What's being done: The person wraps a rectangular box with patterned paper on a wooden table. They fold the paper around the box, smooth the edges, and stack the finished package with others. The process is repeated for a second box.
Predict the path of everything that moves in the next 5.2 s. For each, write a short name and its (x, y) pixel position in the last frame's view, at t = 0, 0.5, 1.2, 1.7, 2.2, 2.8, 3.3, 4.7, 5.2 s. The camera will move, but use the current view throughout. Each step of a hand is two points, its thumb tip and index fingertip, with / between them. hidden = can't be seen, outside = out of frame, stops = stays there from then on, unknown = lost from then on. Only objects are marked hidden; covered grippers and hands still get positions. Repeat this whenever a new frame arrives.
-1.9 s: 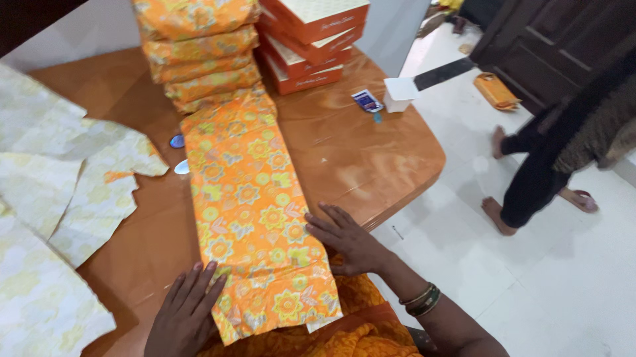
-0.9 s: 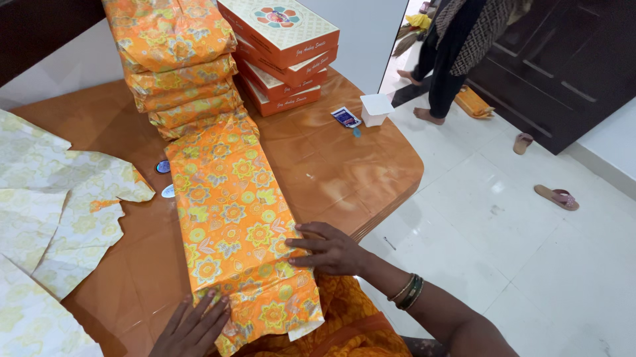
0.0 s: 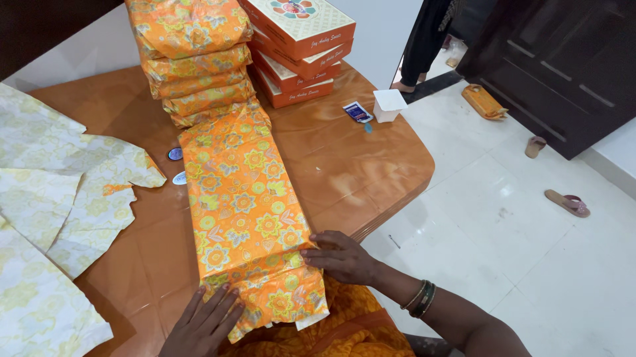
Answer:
left hand: (221, 328)/(238, 301) (229, 329)/(244, 303) (246, 309)/(252, 292) (245, 323)/(244, 290) (247, 313)/(252, 288) (247, 296)/(246, 284) (255, 278)/(244, 282) (263, 265)/(256, 259) (260, 262)/(258, 258)
right hand: (318, 265)/(307, 260) (335, 279)/(308, 276) (301, 272)/(292, 267) (305, 274)/(293, 268) (307, 272)/(295, 264) (306, 271)/(300, 265) (290, 259)/(296, 256) (277, 263)/(275, 255) (275, 260)/(275, 255)

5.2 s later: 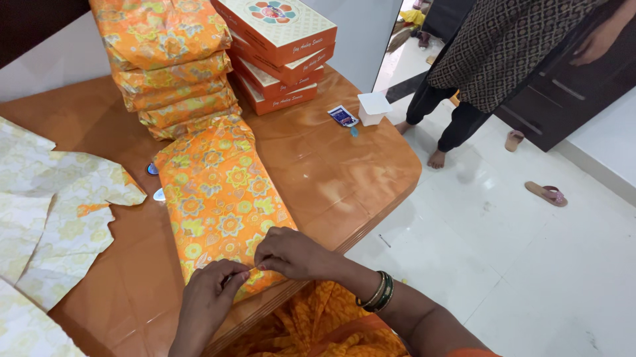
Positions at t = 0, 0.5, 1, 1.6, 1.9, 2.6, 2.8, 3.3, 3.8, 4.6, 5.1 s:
box wrapped in orange floral paper: (222, 211) (222, 215) (229, 218) (227, 231) (264, 215) (235, 229) (234, 239) (251, 241) (255, 236) (262, 233) (262, 228)
left hand: (246, 274)/(244, 270) (252, 299)/(249, 279) (262, 307)/(256, 280) (248, 328)/(268, 292) (351, 274)/(336, 241) (207, 209)/(179, 215) (198, 230)/(168, 238) (209, 270)/(198, 283) (204, 319)/(218, 284) (238, 329)/(248, 311) (235, 341)/(252, 317)
right hand: (261, 271)/(261, 266) (258, 273)/(264, 265) (273, 293)/(262, 273) (305, 274)/(286, 268) (350, 222)/(340, 207) (298, 201)/(298, 180) (280, 197)/(288, 172) (252, 191)/(247, 164) (249, 185)/(238, 161) (250, 186)/(238, 164) (246, 175)/(235, 151)

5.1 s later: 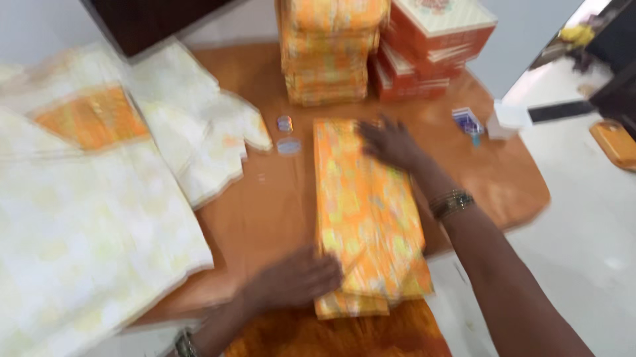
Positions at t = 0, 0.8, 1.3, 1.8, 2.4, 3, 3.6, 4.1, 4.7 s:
box wrapped in orange floral paper: (366, 203) (363, 203) (361, 189) (361, 198) (364, 205) (365, 198) (361, 194) (364, 193) (367, 188)
left hand: (320, 288)/(340, 274) (316, 269)/(329, 261) (324, 259)/(339, 249) (320, 279)/(332, 269) (325, 277)/(342, 266) (334, 280)/(351, 267) (334, 280)/(344, 262) (354, 263)/(357, 254) (359, 288)/(360, 262)
right hand: (361, 152)/(357, 129) (355, 158)/(352, 134) (427, 199)/(418, 184) (414, 274)/(407, 262) (402, 279)/(413, 255) (400, 269)/(405, 267) (403, 268)/(395, 262) (392, 261)/(399, 252) (388, 267)/(394, 254)

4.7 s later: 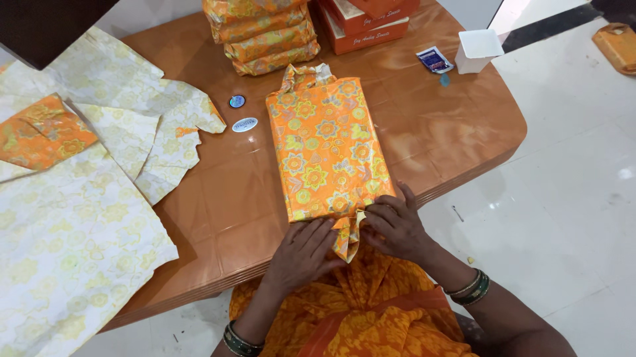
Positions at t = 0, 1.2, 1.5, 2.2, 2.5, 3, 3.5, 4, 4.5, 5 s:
box wrapped in orange floral paper: (329, 152) (329, 152) (326, 156) (330, 155) (340, 165) (282, 176) (291, 176) stops
left hand: (334, 255)/(331, 229) (333, 216)/(329, 209) (334, 206)/(325, 201) (342, 235)/(341, 209) (341, 230)/(343, 210) (221, 231)/(234, 207) (265, 215)/(228, 201) (268, 214)/(230, 201) (272, 214)/(231, 200) (274, 213)/(233, 203)
right hand: (363, 228)/(366, 216) (354, 220)/(356, 207) (354, 223)/(343, 209) (355, 214)/(346, 198) (358, 125)/(369, 111) (363, 135)/(371, 137) (422, 163)/(414, 153) (370, 128)/(385, 130) (371, 116)/(371, 129) (357, 123)/(372, 121)

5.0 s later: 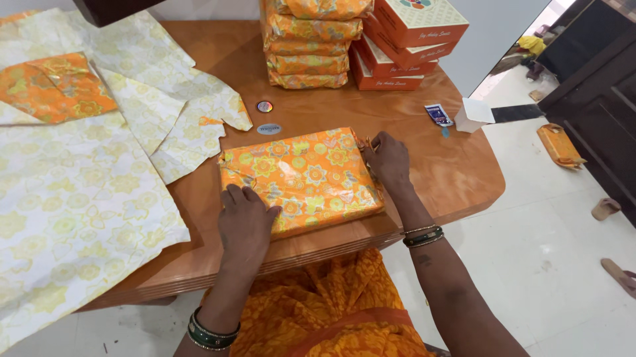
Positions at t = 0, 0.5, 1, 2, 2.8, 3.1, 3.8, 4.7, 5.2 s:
box wrapped in orange floral paper: (300, 180) (301, 177) (293, 183) (294, 184) (297, 185) (297, 180) (301, 165) (301, 185) (301, 189)
left hand: (280, 210)/(243, 193) (279, 210)/(241, 193) (278, 211)/(241, 192) (272, 208)/(242, 195) (240, 201)/(230, 195) (237, 194)/(216, 178) (222, 187)/(219, 165) (260, 186)/(226, 162) (245, 176)/(225, 155)
right hand: (363, 147)/(376, 148) (360, 137)/(373, 140) (358, 148)/(361, 145) (359, 159)/(355, 155) (352, 162)/(349, 165) (362, 174)/(355, 160) (367, 176)/(374, 152) (371, 187)/(367, 175) (368, 147)/(359, 138)

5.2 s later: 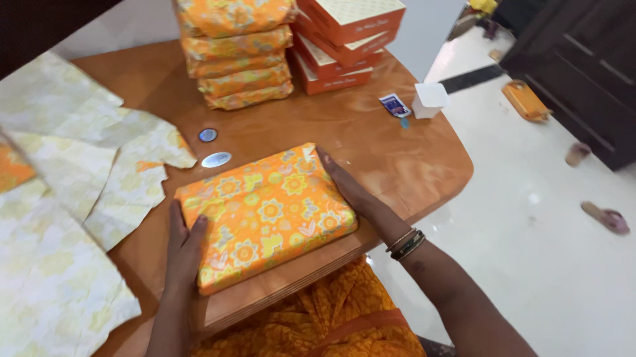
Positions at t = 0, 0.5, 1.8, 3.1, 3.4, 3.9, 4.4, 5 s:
box wrapped in orange floral paper: (266, 215) (269, 223) outside outside outside outside (134, 1) (134, 1)
left hand: (202, 217)/(178, 197) (202, 222)/(187, 208) (147, 15)/(125, 7) outside outside (217, 13)/outside (168, 202)/(122, 165) (82, 332)/(72, 306)
right hand: (325, 158)/(316, 149) (315, 184)/(311, 152) outside outside outside (262, 7)/outside (243, 160)/(241, 154) (242, 175)/(241, 171)

